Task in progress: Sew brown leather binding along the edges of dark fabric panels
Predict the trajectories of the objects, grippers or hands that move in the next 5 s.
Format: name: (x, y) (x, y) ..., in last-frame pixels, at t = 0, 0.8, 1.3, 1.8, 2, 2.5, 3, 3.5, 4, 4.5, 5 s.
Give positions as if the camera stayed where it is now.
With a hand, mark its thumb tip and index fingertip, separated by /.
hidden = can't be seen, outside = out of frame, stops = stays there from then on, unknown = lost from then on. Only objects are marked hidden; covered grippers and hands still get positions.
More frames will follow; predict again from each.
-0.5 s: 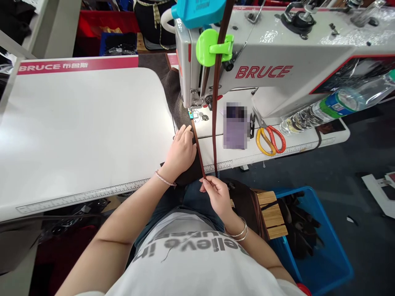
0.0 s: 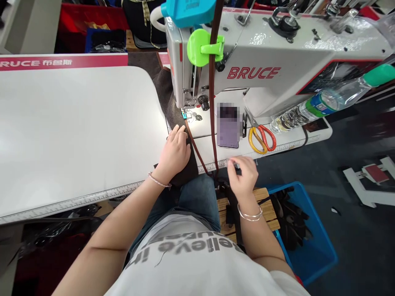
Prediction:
dark brown fabric panel: (175, 120) (175, 130) (177, 136) stops
brown leather binding strip: (206, 169) (198, 142) (202, 160) (197, 163) (199, 163) (202, 165) (204, 163) (202, 160) (202, 159) (204, 161) (205, 162)
left hand: (187, 145)/(190, 140) (168, 128)/(159, 121) (179, 126)/(169, 114) (182, 125)/(173, 111) stops
right hand: (228, 163)/(225, 161) (189, 159)/(186, 149) (194, 126)/(197, 121) (188, 124)/(188, 126) (185, 123)/(186, 126) (190, 125)/(187, 118) (190, 122)/(190, 123) (182, 122)/(186, 119) (178, 123)/(185, 118) (182, 121)/(187, 119) (181, 120)/(187, 119)

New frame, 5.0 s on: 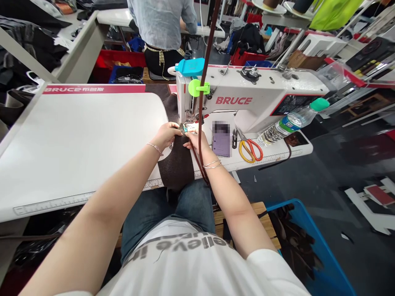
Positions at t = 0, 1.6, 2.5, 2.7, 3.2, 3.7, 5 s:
dark brown fabric panel: (178, 144) (179, 145) (183, 143) (181, 136) stops
brown leather binding strip: (202, 169) (202, 170) (203, 176) (203, 176) (203, 176) (203, 176) (211, 173)
left hand: (182, 135)/(178, 127) (183, 136)/(178, 129) (183, 140)/(186, 143) (186, 145)/(187, 140) (186, 147)/(187, 140) (186, 147)/(188, 140) (189, 153)/(189, 142)
right hand: (183, 133)/(188, 132) (184, 135)/(188, 132) (222, 149)/(219, 144) (221, 156)/(224, 149) (221, 154)/(224, 147) (222, 154)/(227, 146) (209, 184)/(210, 179)

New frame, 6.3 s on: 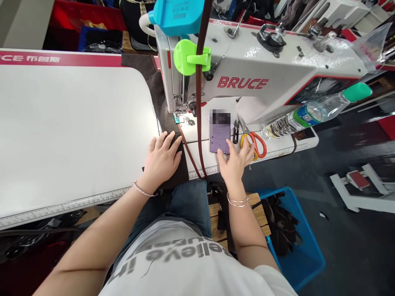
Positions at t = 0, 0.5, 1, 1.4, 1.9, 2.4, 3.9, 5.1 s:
brown leather binding strip: (199, 174) (199, 174) (199, 174) (199, 174) (199, 174) (199, 174) (190, 179) (189, 179)
right hand: (220, 150)/(226, 141) (221, 155)/(223, 149) (227, 160)/(226, 168) (218, 176)/(218, 186) (224, 170)/(224, 173) (216, 152)/(228, 141) (189, 188)/(187, 186) (188, 186)/(185, 185)

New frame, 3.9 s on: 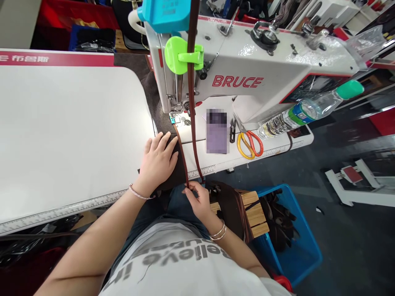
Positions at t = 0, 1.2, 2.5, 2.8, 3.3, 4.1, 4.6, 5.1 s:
left hand: (177, 152)/(177, 138) (176, 153)/(179, 138) (176, 152)/(176, 142) (176, 152)/(177, 142) (175, 150)/(174, 139) (176, 149)/(175, 137) (177, 162)/(177, 146) (176, 164)/(179, 150)

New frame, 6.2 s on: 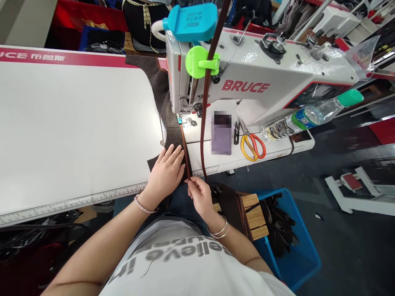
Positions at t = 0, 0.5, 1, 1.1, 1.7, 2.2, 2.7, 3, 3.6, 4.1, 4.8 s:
brown leather binding strip: (189, 175) (189, 175) (189, 175) (189, 175) (188, 175) (189, 173) (192, 172) (192, 172) (190, 181) (201, 182) (201, 182)
left hand: (184, 165)/(185, 152) (184, 165)/(184, 154) (184, 164)/(184, 153) (184, 164)/(184, 153) (183, 164)/(184, 156) (183, 165)/(184, 158) (183, 164)/(184, 155) (172, 161)/(184, 153) (184, 166)/(191, 157) (184, 166)/(190, 156) unknown
right hand: (189, 180)/(184, 184) (188, 180)/(184, 183) (188, 180)/(184, 184) (189, 180)/(184, 184) (188, 181)/(184, 184) (189, 179)/(185, 182) (191, 177)/(186, 179) (192, 177)/(186, 179) (190, 188)/(186, 193) (222, 218)/(221, 211) (221, 144)/(229, 132)

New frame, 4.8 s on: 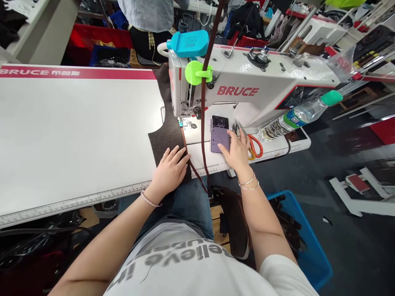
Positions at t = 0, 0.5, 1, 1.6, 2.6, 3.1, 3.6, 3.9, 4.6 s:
brown leather binding strip: (201, 181) (201, 181) (211, 161) (208, 186) (194, 177) (195, 173) (195, 171) stops
right hand: (219, 144)/(227, 133) (218, 151)/(224, 140) (210, 160)/(203, 157) (214, 187)/(213, 185) (192, 179)/(191, 186) (192, 176)/(191, 182) (193, 174)/(191, 179) stops

